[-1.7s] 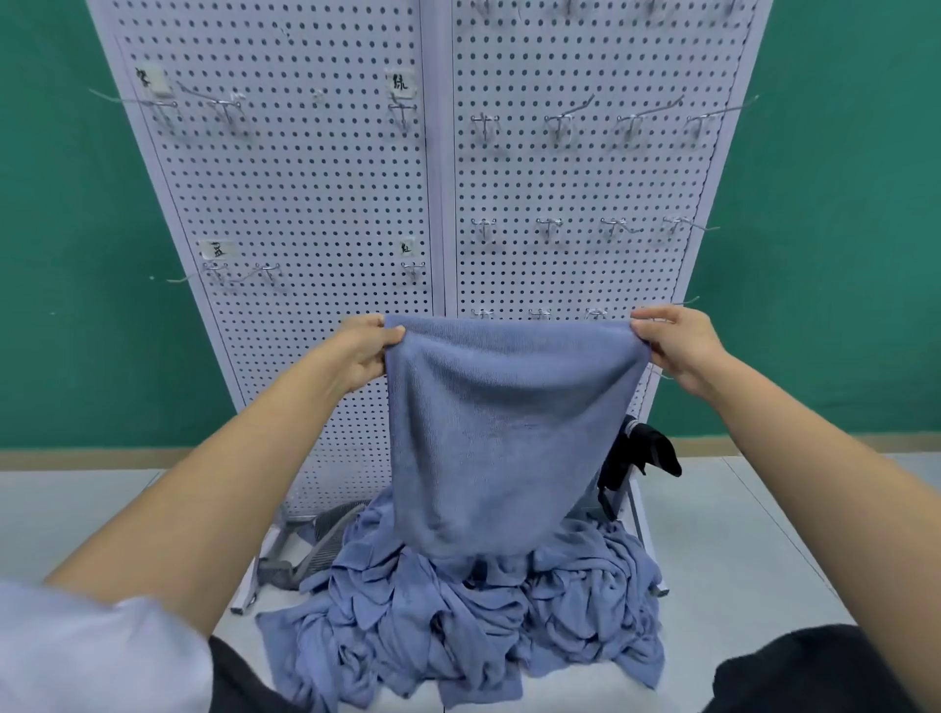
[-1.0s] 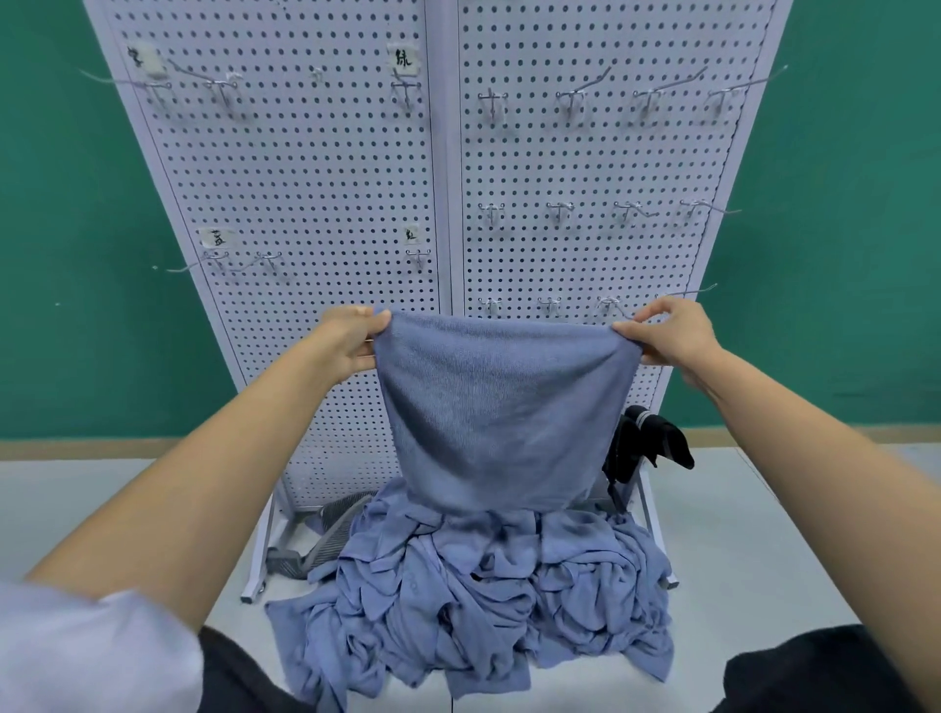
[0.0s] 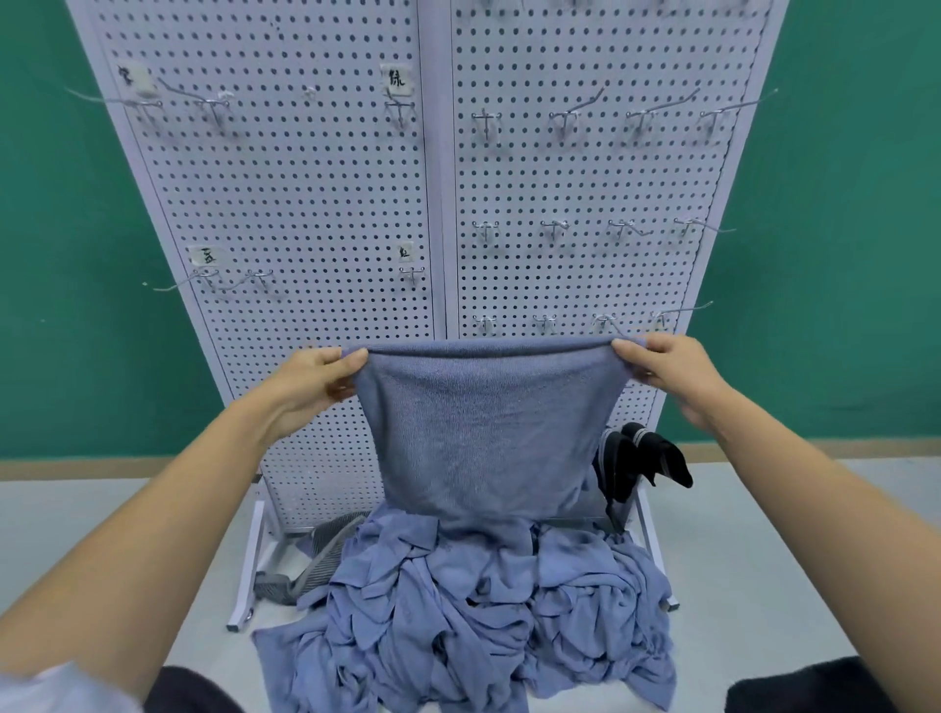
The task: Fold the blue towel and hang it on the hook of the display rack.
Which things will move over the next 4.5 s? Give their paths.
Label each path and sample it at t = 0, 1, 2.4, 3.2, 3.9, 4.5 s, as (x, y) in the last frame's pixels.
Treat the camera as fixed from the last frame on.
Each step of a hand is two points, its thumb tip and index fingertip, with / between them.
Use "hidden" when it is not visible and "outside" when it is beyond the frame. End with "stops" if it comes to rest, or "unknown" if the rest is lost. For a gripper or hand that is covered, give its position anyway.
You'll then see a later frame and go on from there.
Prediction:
blue towel: (493, 429) (483, 495) (502, 492) (481, 474) (505, 429) (486, 473)
left hand: (368, 356)/(375, 367) (484, 389)/(490, 390) (488, 396)/(474, 405) (491, 407)/(488, 375) (475, 440)/(528, 481) (446, 460)/(454, 463)
right hand: (613, 344)/(617, 356) (512, 393)/(499, 385) (512, 392)/(526, 392) (501, 402)/(519, 392) (546, 369)/(556, 374) (557, 457)/(567, 461)

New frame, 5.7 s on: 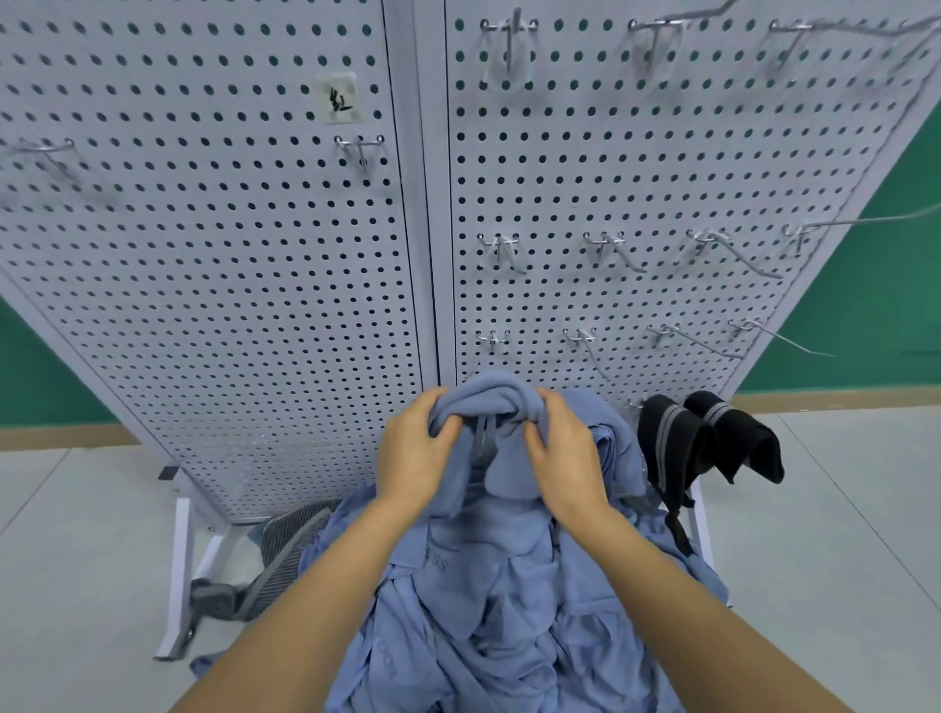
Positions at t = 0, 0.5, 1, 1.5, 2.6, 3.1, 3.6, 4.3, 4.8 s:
blue towel: (488, 412) (478, 491) stops
blue towel: hidden hidden (472, 624) (489, 605) (486, 510) (533, 642) (525, 584) (510, 594) (509, 593)
left hand: (449, 413)/(455, 398) (430, 503)/(414, 471) (446, 651)/(446, 636) (494, 647)/(490, 624) (464, 395)/(489, 392) (550, 519)/(519, 490) (419, 458)/(413, 529) (275, 430)/(296, 470) (289, 450)/(297, 462)
right hand: (532, 420)/(528, 403) (525, 523)/(537, 484) (526, 643)/(521, 616) (517, 615)/(514, 619) (526, 493)/(519, 396) (536, 442)/(552, 451) (627, 385)/(589, 461) (700, 415)/(703, 458) (715, 423)/(694, 437)

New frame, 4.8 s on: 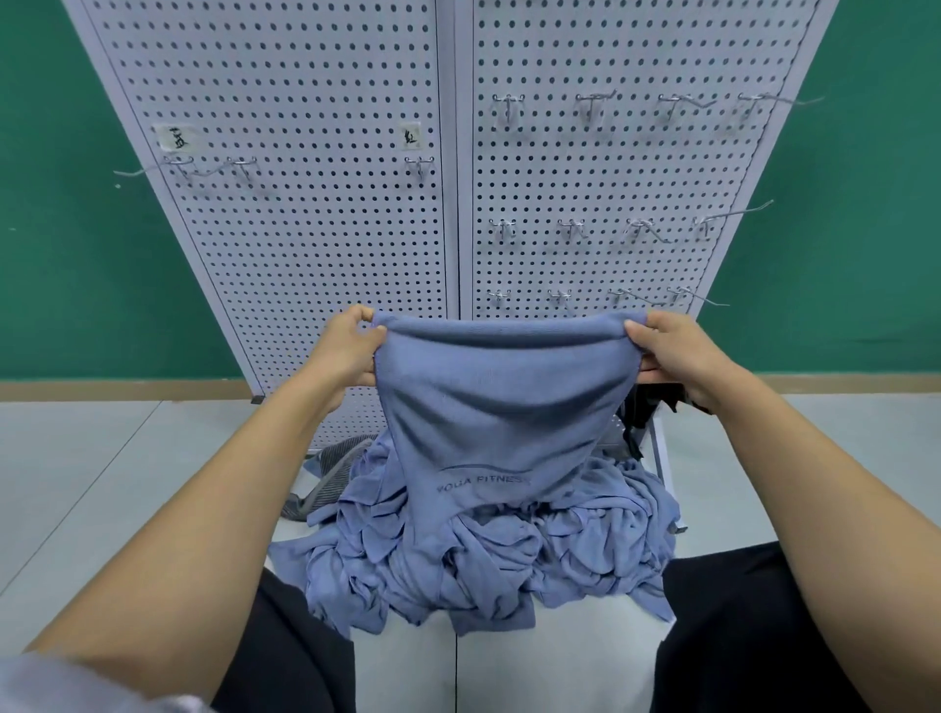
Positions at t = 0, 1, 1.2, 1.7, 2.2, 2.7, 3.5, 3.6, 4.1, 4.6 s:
blue towel: (500, 415) (518, 292) (517, 307) (509, 302) (515, 347) (509, 375) (529, 360) (534, 360) (542, 366) (519, 330)
left hand: (379, 326)/(386, 328) (410, 207)/(420, 164) (380, 232)/(403, 202) (360, 202)/(370, 213) (459, 245)/(461, 252) (508, 250)/(507, 248) (515, 263)/(493, 251) (498, 277)/(493, 261) (512, 277)/(522, 261) (474, 375)/(467, 397)
right hand: (624, 322)/(611, 330) (661, 233)/(646, 196) (660, 232)/(640, 210) (670, 197)/(676, 213) (552, 244)/(556, 246) (528, 263)/(505, 250) (526, 255)/(539, 258) (530, 255)/(543, 260) (536, 291)/(576, 290) (504, 221)/(507, 243)

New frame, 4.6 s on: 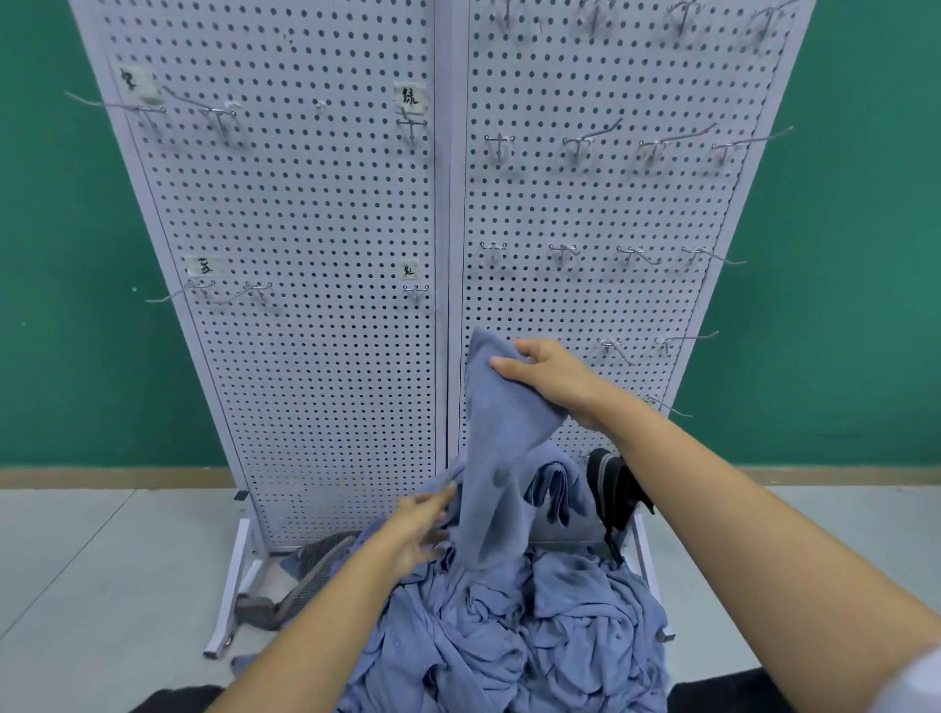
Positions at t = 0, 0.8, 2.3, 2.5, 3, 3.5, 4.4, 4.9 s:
blue towel: (503, 448) (555, 475) (693, 468) (715, 430) (673, 409) (679, 403) (671, 414) (655, 422)
left hand: (460, 487)/(454, 508) (446, 475)/(452, 480) (614, 485)/(611, 481) (635, 451)/(633, 447) (614, 425)/(609, 432) (672, 436)/(665, 423) (663, 432)/(652, 397) (542, 485)/(539, 483)
right hand: (489, 360)/(492, 374) (639, 426)/(626, 435) (774, 431)/(770, 433) (787, 391)/(786, 395) (733, 405)/(736, 413) (716, 417)/(709, 405) (686, 451)/(691, 445) (608, 510)/(601, 507)

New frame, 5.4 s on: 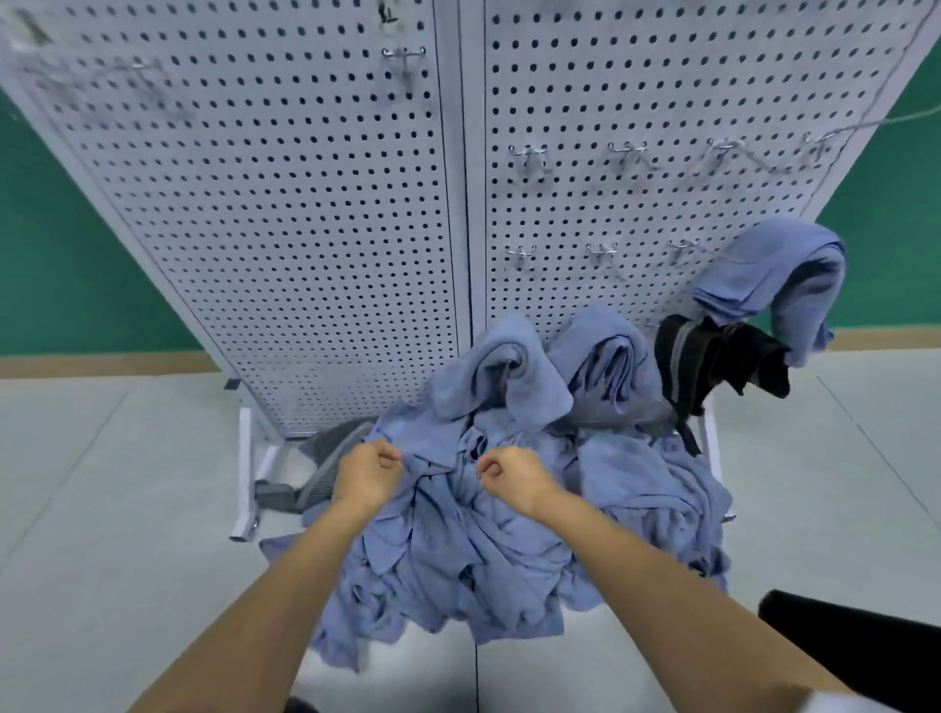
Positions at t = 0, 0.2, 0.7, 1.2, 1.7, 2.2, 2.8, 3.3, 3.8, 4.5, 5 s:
blue towel: (426, 463) (426, 463) (413, 465) (417, 444) (538, 375) (534, 314) (536, 324) (539, 325) (549, 328) (532, 314) (530, 311)
left hand: (388, 466)/(396, 464) (395, 462)/(394, 445) (406, 456)/(380, 457) (434, 302)/(424, 321) (571, 275)/(558, 285) (519, 103)/(545, 139) (356, 192)/(362, 221) (349, 155)/(364, 195) (348, 160)/(363, 178) (336, 228)/(356, 162) (308, 179)/(309, 196)
right hand: (494, 473)/(482, 475) (459, 460)/(455, 456) (437, 451)/(431, 451) (435, 367)/(442, 305) (568, 152)/(555, 161) (649, 246)/(631, 308) (738, 105)/(787, 158) (783, 94)/(769, 100) (784, 113)/(788, 107) (749, 178)/(732, 128) (781, 149)/(775, 176)

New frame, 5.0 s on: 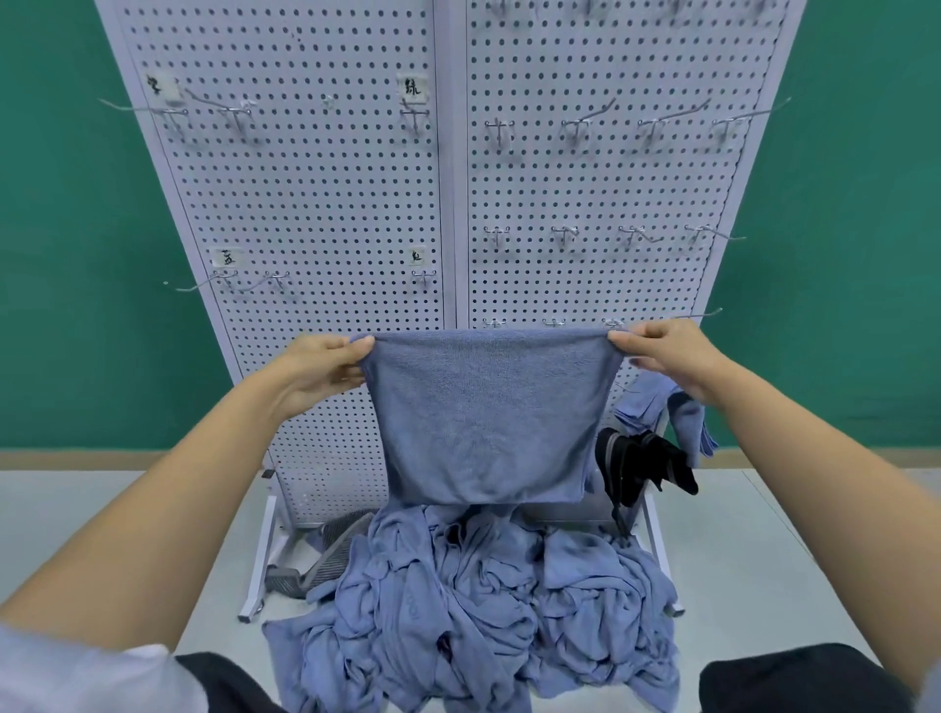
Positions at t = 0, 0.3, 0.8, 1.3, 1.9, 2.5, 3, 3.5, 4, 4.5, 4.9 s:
blue towel: (490, 416) (494, 450) (497, 488) (502, 486) (524, 438) (522, 359) (554, 441) (530, 443) (544, 492) (582, 442) (556, 401)
left hand: (375, 345)/(375, 353) (375, 370)/(383, 372) (483, 390)/(486, 390) (485, 385)/(493, 381) (510, 417)/(498, 390) (473, 436)/(524, 482) (456, 443)/(460, 449) (398, 421)/(414, 415) (471, 493)/(456, 485) (509, 454)/(504, 454) (489, 407)/(481, 411)
right hand: (607, 339)/(615, 349) (607, 364)/(603, 362) (507, 394)/(514, 393) (518, 387)/(510, 364) (499, 358)/(516, 369) (554, 238)/(558, 267) (643, 392)/(638, 406) (649, 435)/(646, 440) (624, 491)/(631, 472) (655, 404)/(655, 404) (619, 371)/(626, 355)

